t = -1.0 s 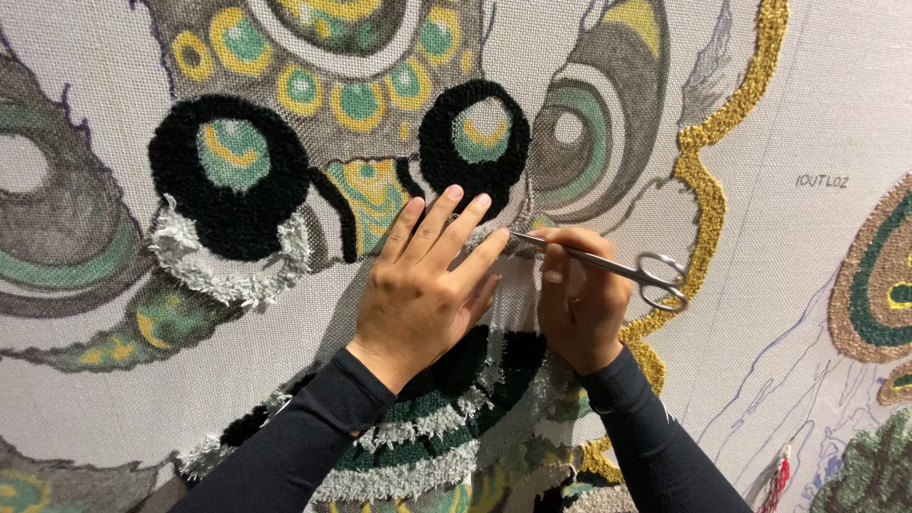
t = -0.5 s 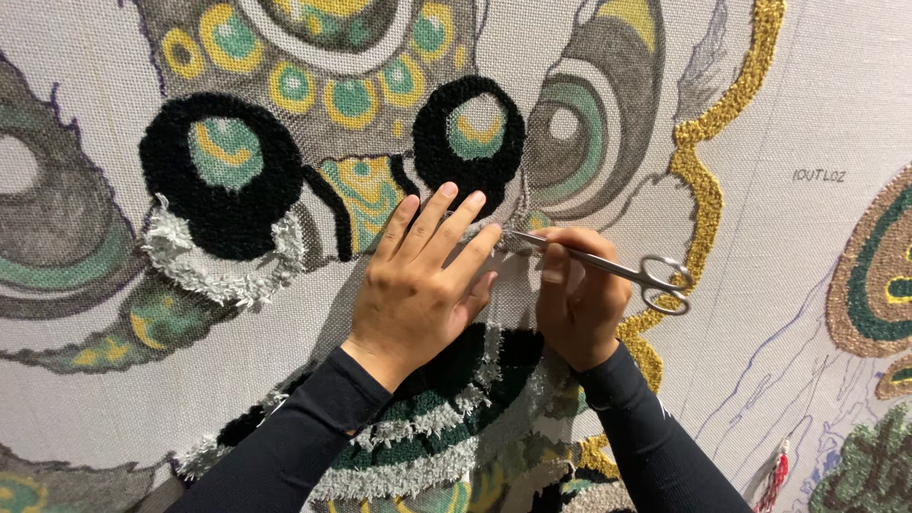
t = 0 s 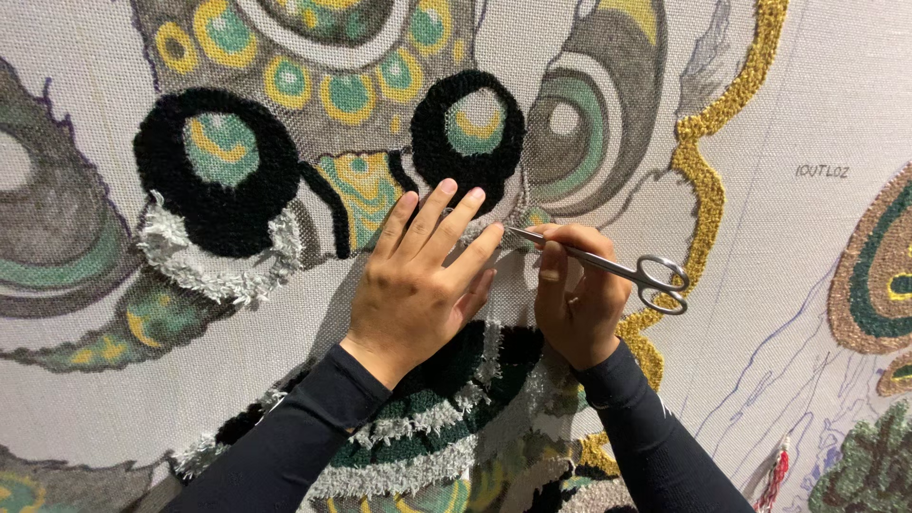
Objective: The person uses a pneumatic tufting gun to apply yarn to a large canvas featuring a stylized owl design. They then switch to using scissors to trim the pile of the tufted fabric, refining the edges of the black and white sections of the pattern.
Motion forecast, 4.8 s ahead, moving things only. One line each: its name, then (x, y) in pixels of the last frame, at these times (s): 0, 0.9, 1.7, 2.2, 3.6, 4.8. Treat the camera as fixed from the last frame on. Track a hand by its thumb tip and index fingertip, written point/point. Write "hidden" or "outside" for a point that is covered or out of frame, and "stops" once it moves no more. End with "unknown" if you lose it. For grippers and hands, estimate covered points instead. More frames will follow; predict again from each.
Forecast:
small silver scissors: (604, 265) (598, 263) (603, 266) (588, 256) (582, 256) (589, 255)

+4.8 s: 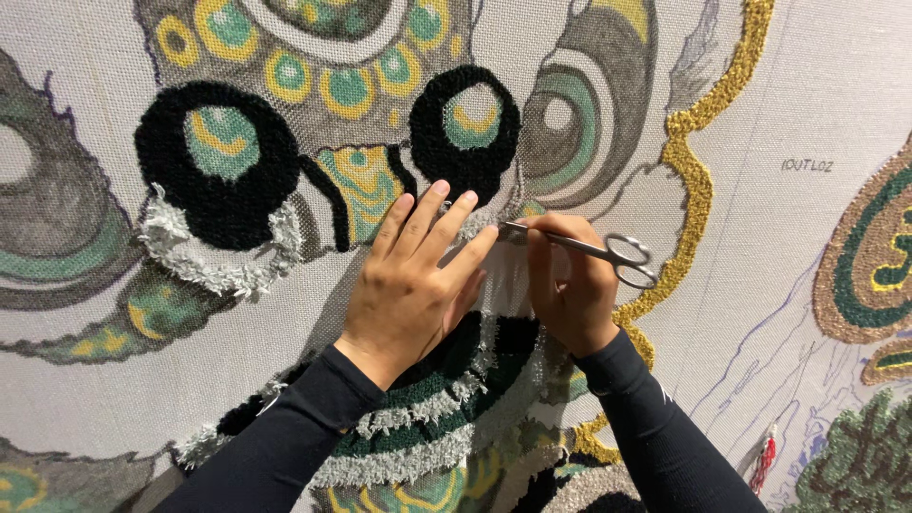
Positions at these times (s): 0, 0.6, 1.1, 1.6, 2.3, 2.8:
small silver scissors: (583, 248) (593, 251) (591, 254) (577, 247) (593, 256) (627, 253)
right hand: (535, 233)/(537, 223) (542, 233)/(542, 221) (539, 233)/(541, 220) (534, 233)/(533, 222) (540, 234)/(540, 221) (566, 229)/(571, 219)

